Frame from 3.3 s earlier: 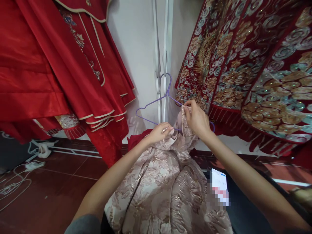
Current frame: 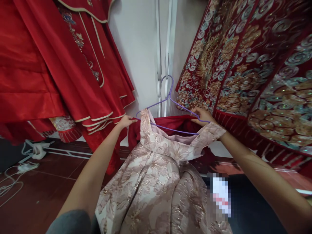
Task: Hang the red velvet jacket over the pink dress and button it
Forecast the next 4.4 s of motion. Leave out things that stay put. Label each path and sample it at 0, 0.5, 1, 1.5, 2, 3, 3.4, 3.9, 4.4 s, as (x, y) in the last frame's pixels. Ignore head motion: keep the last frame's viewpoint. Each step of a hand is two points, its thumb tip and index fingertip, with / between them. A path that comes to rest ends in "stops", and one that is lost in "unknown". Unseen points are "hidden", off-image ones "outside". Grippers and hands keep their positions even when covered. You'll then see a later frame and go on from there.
red velvet jacket: (171, 124) (173, 120) (171, 123) (171, 124) (175, 128) (171, 135) stops
left hand: (138, 121)/(133, 123) (135, 102)/(134, 101) (150, 115)/(145, 111) (149, 115)/(145, 113) (146, 114)/(142, 114) (160, 131)/(160, 124) (160, 131)/(161, 128) (164, 131)/(164, 129) (165, 132)/(165, 131)
right hand: (190, 120)/(191, 115) (195, 115)/(197, 116) (214, 107)/(210, 111) (214, 121)/(215, 115) (175, 125)/(180, 123) (168, 134)/(168, 128) (166, 130)/(166, 127) (167, 129)/(166, 126) (166, 130)/(167, 124)

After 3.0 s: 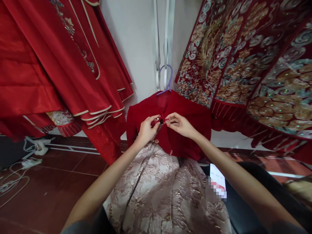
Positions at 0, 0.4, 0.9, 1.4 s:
left hand: (159, 123)/(159, 116) (160, 123)/(160, 120) (163, 122)/(164, 121) (164, 123)/(165, 123)

